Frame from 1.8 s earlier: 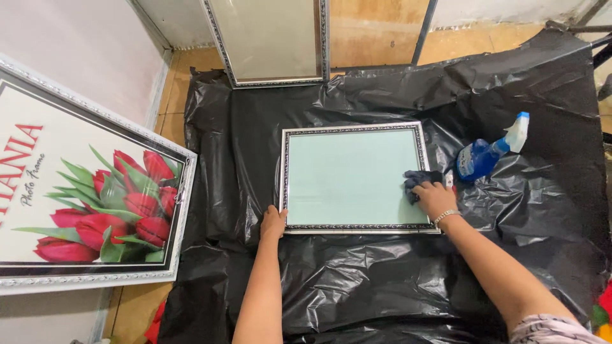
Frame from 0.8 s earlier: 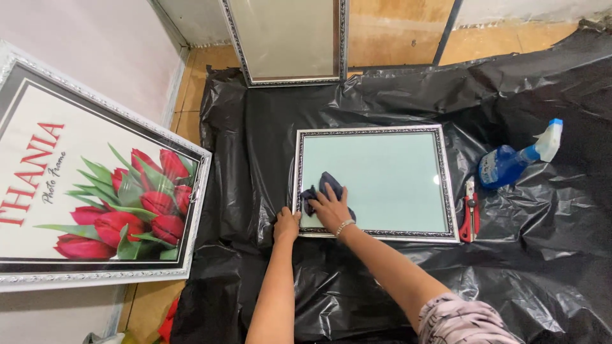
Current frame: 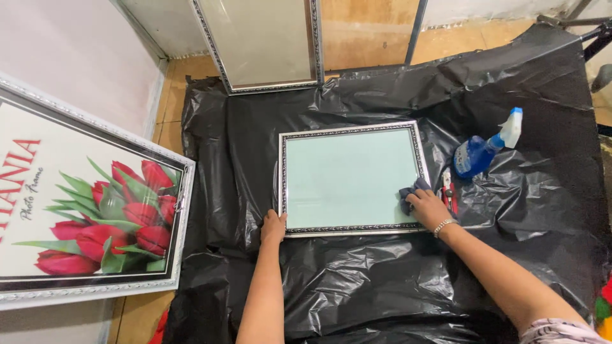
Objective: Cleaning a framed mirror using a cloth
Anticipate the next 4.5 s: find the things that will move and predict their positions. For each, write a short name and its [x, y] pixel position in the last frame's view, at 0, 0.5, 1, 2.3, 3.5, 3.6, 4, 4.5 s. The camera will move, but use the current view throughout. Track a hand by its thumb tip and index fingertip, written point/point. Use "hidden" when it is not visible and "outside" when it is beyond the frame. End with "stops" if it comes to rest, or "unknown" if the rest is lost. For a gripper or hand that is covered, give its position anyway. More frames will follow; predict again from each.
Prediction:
dark blue cloth: [414, 193] [333, 203] [313, 206] [315, 207] [424, 198] [421, 193] [412, 155] [411, 138]
left hand: [283, 212]/[275, 217] [284, 211]/[276, 216] [282, 211]/[274, 215] [284, 210]/[276, 216] [282, 212]/[274, 214] [282, 215]/[272, 208] [283, 215]/[272, 200] [285, 214]/[274, 199]
right hand: [414, 207]/[408, 199] [330, 214]/[324, 204] [305, 217]/[303, 212] [306, 216]/[302, 215] [418, 203]/[413, 201] [417, 196]/[414, 193] [407, 159]/[408, 157] [403, 141]/[405, 136]

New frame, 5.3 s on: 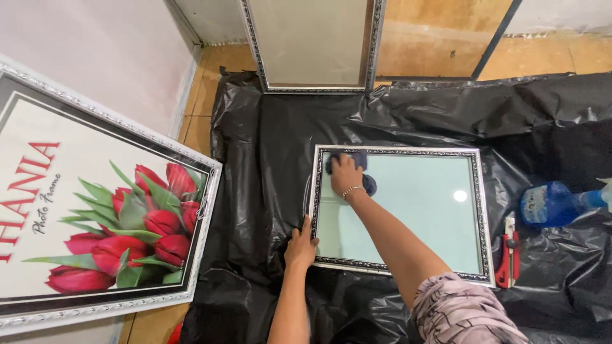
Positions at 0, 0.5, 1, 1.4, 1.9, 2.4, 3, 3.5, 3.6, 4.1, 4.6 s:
dark blue cloth: [350, 168] [348, 200] [352, 239] [355, 186] [364, 174] [383, 244] [394, 168] [398, 219] [407, 239] [408, 200] [414, 173]
right hand: [335, 173]/[334, 160] [335, 214]/[324, 203] [343, 255]/[332, 253] [349, 193]/[340, 188] [358, 182]/[345, 172] [374, 259]/[361, 255] [385, 168]/[375, 160] [395, 226]/[381, 222] [398, 247]/[386, 244] [402, 205]/[392, 199] [403, 175]/[395, 166]

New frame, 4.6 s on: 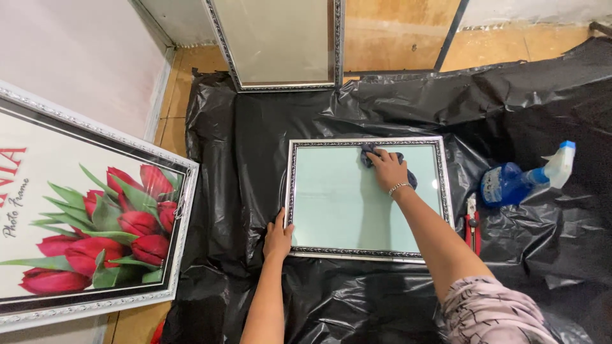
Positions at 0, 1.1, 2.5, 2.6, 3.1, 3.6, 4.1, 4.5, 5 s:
dark blue cloth: [384, 161] [390, 179] [418, 237] [416, 236] [397, 171] [405, 175] [418, 233] [408, 170] [412, 172]
right hand: [374, 164]/[367, 156] [393, 185]/[381, 176] [423, 248]/[413, 243] [422, 247]/[415, 243] [397, 175]/[388, 171] [403, 184]/[394, 174] [418, 241]/[412, 239] [411, 175]/[407, 168] [417, 172]/[412, 168]

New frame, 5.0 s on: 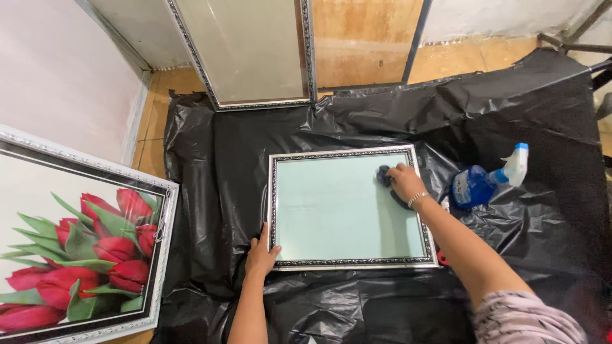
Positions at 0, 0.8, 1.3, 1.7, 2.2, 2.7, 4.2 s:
dark blue cloth: [389, 180] [396, 196] [405, 160] [406, 211] [386, 242] [307, 243] [341, 230]
left hand: [278, 246]/[264, 224] [278, 244]/[264, 222] [278, 246]/[265, 225] [278, 244]/[265, 224] [280, 243]/[265, 224] [277, 227]/[268, 221] [280, 238]/[268, 220]
right hand: [394, 180]/[389, 176] [397, 195]/[394, 194] [399, 160]/[397, 155] [411, 212]/[402, 209] [390, 246]/[377, 240] [299, 244]/[293, 239] [330, 231]/[321, 227]

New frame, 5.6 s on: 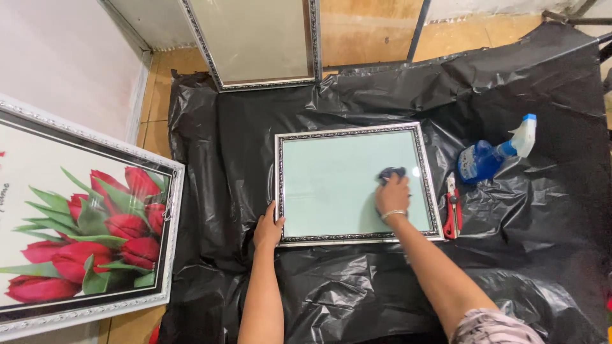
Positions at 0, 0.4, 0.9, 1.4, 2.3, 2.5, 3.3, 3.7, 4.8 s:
dark blue cloth: [391, 179] [297, 186] [352, 166] [399, 159] [324, 160] [372, 150] [337, 154] [300, 166] [320, 222]
left hand: [282, 217]/[274, 203] [281, 218]/[274, 203] [280, 216]/[273, 203] [281, 218]/[273, 205] [281, 218]/[272, 204] [281, 219]/[273, 205] [282, 218]/[273, 204] [284, 220]/[274, 205] [220, 211]/[219, 212]
right hand: [382, 188]/[394, 175] [293, 195]/[296, 178] [353, 178]/[348, 161] [390, 164]/[402, 154] [322, 169]/[313, 161] [372, 158]/[364, 150] [329, 154]/[335, 141] [292, 173]/[285, 162] [408, 206]/[406, 194]

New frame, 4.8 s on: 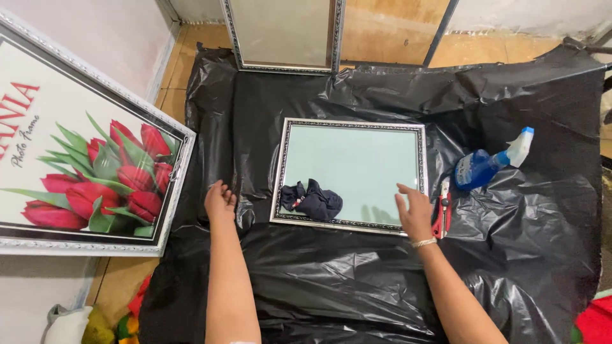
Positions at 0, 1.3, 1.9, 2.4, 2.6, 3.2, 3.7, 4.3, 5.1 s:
dark blue cloth: [311, 201] [290, 195] [301, 162] [306, 135] [304, 154] [312, 197] [322, 136] [326, 175] [341, 175]
left hand: [219, 180]/[218, 182] [291, 207]/[288, 189] [296, 167]/[299, 156] [304, 144]/[304, 130] [307, 168]/[305, 150] [306, 198]/[312, 199] [316, 136]/[318, 131] [321, 181]/[329, 175] [338, 176]/[344, 174]
right hand: [395, 195]/[396, 185] [409, 202]/[421, 184] stops

